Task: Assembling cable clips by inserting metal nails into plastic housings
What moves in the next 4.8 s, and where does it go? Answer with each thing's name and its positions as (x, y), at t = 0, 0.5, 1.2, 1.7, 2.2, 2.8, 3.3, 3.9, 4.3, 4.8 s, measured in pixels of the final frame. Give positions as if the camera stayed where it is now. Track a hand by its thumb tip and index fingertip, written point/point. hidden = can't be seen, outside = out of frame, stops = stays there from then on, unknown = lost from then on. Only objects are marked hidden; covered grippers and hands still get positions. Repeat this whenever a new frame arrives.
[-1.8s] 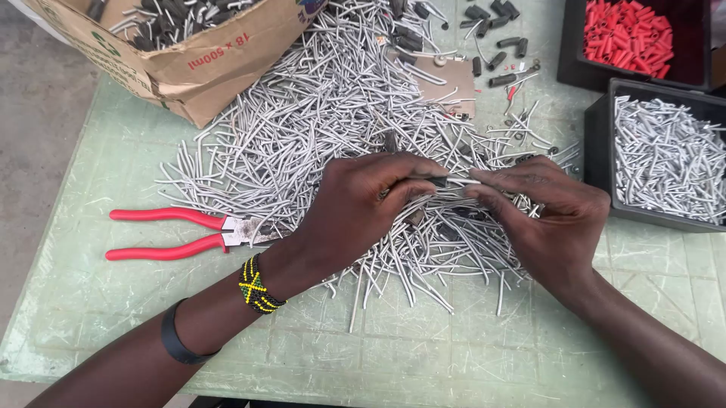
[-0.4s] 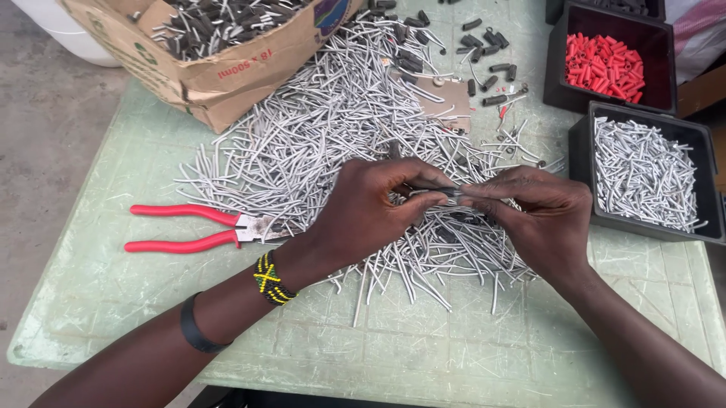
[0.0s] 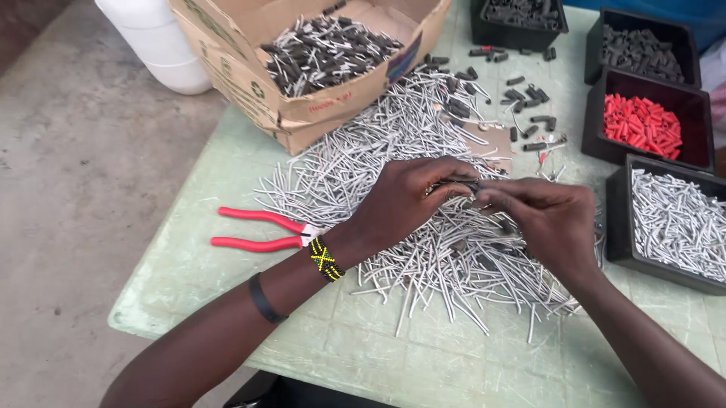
black plastic sleeve: (470, 186) (401, 3) hidden hidden hidden hidden hidden hidden hidden hidden
black plastic sleeve: hidden hidden hidden hidden (453, 159) (469, 156) (493, 170) (492, 181) stops
short grey wire piece: hidden hidden hidden hidden hidden (506, 189) (526, 178) (511, 185) stops
left hand: (468, 193)/(476, 175) (432, 165)/(445, 153) (451, 193)/(454, 171) (462, 175)/(470, 166) (455, 157)/(464, 143) (465, 158)/(471, 148) (489, 174)/(487, 162) (490, 183)/(500, 175) (486, 184)/(496, 176) (482, 183)/(493, 173)
right hand: (481, 193)/(483, 188) (406, 2)/outside (502, 238)/(504, 209) (474, 208)/(472, 198) (470, 205)/(466, 196) (514, 199)/(516, 193) (550, 175)/(559, 167) (525, 190)/(523, 180) (527, 186)/(531, 176) (527, 186)/(536, 176)

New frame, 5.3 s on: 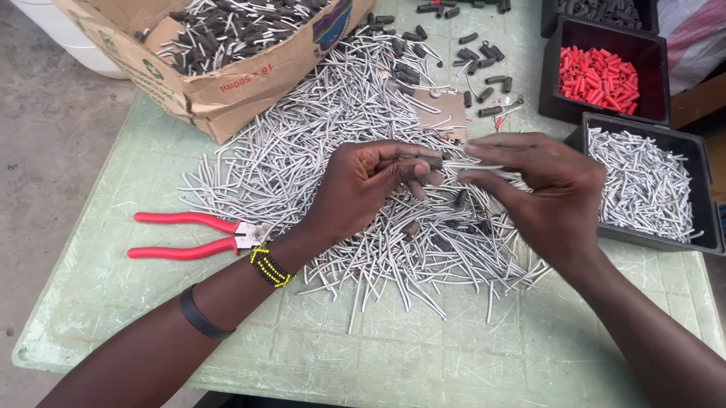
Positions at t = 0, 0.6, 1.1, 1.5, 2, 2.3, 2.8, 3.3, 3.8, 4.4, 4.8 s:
black plastic sleeve: (430, 162) (426, 148) hidden hidden hidden hidden hidden hidden hidden hidden hidden
short grey wire piece: (472, 167) (459, 149) hidden hidden hidden hidden hidden hidden hidden hidden hidden
black plastic sleeve: hidden hidden hidden hidden hidden (452, 177) (439, 195) (456, 211) (465, 214) outside hidden
short grey wire piece: hidden hidden hidden hidden (489, 208) (485, 183) (470, 196) (474, 209) (476, 212) outside hidden
left hand: (425, 169)/(439, 156) (420, 154)/(436, 141) (297, 22)/outside (383, 110)/(392, 107) (413, 82)/(414, 80) (459, 187)/(456, 176) (441, 198)/(448, 188) (456, 217)/(459, 205) (462, 212)/(464, 202) outside (444, 54)/(445, 52)
right hand: (459, 175)/(472, 150) (477, 169)/(493, 154) (465, 238)/(462, 219) (474, 223)/(465, 217) (481, 212)/(480, 196) (513, 188)/(528, 177) (497, 199)/(511, 197) (473, 216)/(483, 202) (478, 214)/(476, 187) (494, 237)/(484, 229) (472, 254)/(466, 243)

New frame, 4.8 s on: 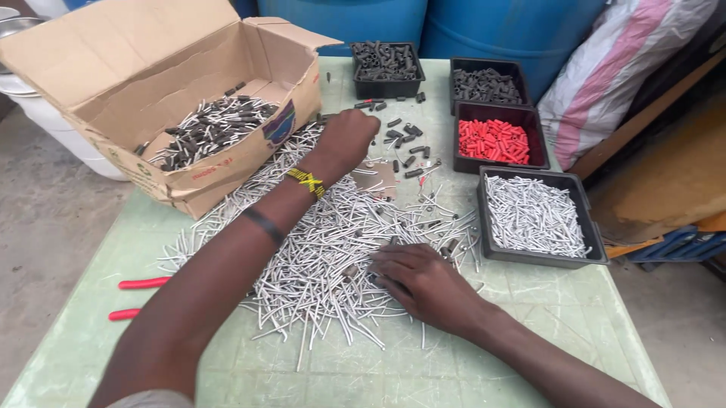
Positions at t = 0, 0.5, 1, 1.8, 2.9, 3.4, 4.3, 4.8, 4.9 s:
short grey wire piece: hidden hidden hidden hidden hidden (369, 233) (347, 228) stops
left hand: (364, 136)/(365, 135) (376, 129)/(383, 130) (386, 179)/(385, 162) (328, 230)/(328, 219) (329, 234)/(331, 223) (330, 235)/(332, 224) (333, 237)/(335, 222) (326, 228)/(330, 219) (328, 233)/(334, 220)
right hand: (378, 279)/(373, 271) (380, 273)/(366, 253) (377, 264)/(372, 249) (370, 251)/(369, 249) (370, 259)/(371, 255) (381, 239)/(370, 230) (355, 224)/(352, 217) (351, 229)/(345, 222) (355, 231)/(350, 228)

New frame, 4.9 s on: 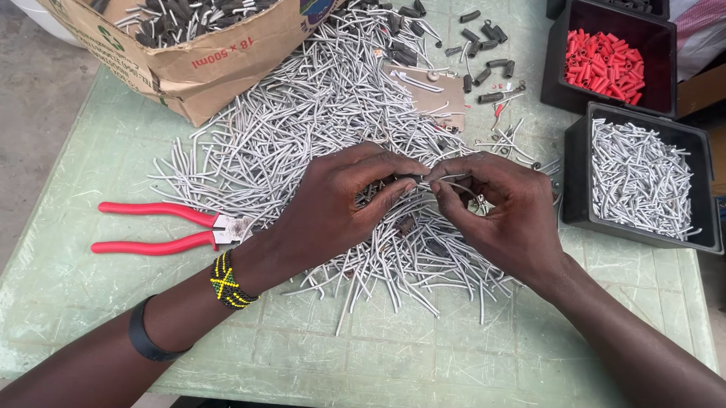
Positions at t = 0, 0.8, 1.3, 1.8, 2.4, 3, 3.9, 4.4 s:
left hand: (411, 186)/(423, 169) (417, 185)/(424, 174) (417, 190)/(417, 174) (414, 189)/(415, 172) outside (367, 125)/(377, 119) (496, 92)/(489, 83) (403, 181)/(410, 169)
right hand: (439, 183)/(435, 178) (435, 187)/(430, 180) (434, 202)/(418, 192) (440, 203)/(424, 171) (438, 210)/(424, 189) (459, 255)/(461, 218) (462, 237)/(464, 223) (470, 187)/(465, 163)

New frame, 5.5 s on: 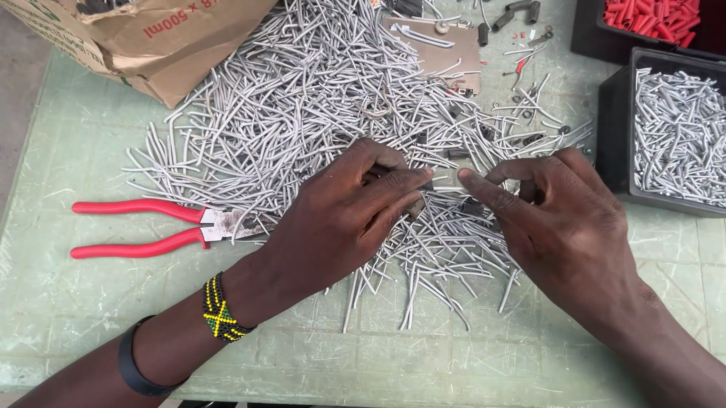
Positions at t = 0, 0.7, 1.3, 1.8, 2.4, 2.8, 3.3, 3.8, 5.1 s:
black plastic sleeve: (423, 184) (426, 198) (433, 202) (429, 200) (430, 197) (396, 163) outside hidden hidden
short grey wire piece: (450, 188) (470, 201) (464, 200) (481, 199) (466, 199) (352, 169) outside hidden hidden
left hand: (417, 199)/(429, 173) (419, 199)/(437, 192) (422, 207)/(438, 194) (424, 208)/(437, 192) (425, 206)/(438, 187) (407, 188)/(390, 134) (393, 198)/(391, 190) (365, 104)/(375, 95) (532, 188)/(541, 177)
right hand: (515, 190)/(464, 175) (511, 200)/(493, 177) (493, 196)/(489, 187) (491, 210)/(495, 187) (482, 212)/(478, 177) (428, 173)/(420, 139) outside (466, 238)/(469, 185) (553, 194)/(543, 185)

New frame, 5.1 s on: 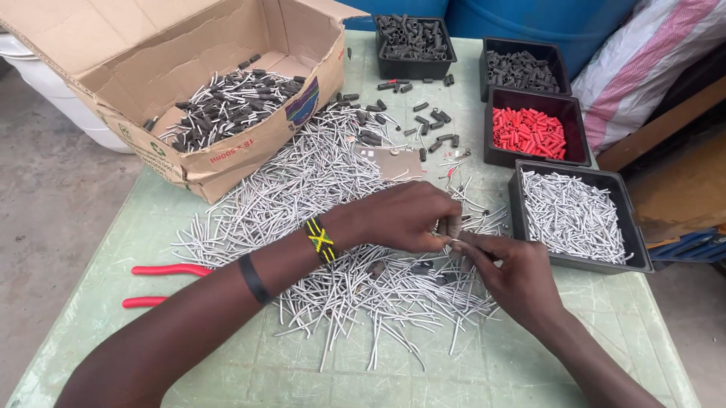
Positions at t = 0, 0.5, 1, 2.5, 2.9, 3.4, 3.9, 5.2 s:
black plastic sleeve: hidden hidden (397, 234) (302, 66) hidden hidden hidden hidden
short grey wire piece: (447, 239) (433, 246) (429, 235) (281, 65) hidden hidden hidden hidden
black plastic sleeve: hidden hidden hidden hidden hidden hidden (370, 227) (380, 240)
short grey wire piece: hidden hidden hidden hidden hidden hidden (410, 252) (420, 239)
left hand: (445, 242)/(451, 235) (371, 138)/(367, 130) (397, 245)/(402, 229) (341, 196)/(347, 183) (332, 162)/(343, 153) (355, 110)/(364, 115) (368, 235)/(375, 223) (380, 247)/(387, 233)
right hand: (462, 247)/(454, 241) (449, 251)/(445, 241) (443, 246)/(439, 236) (307, 77)/(309, 52) (393, 268)/(385, 236) (412, 299)/(400, 292) (426, 245)/(424, 236) (442, 237)/(457, 223)

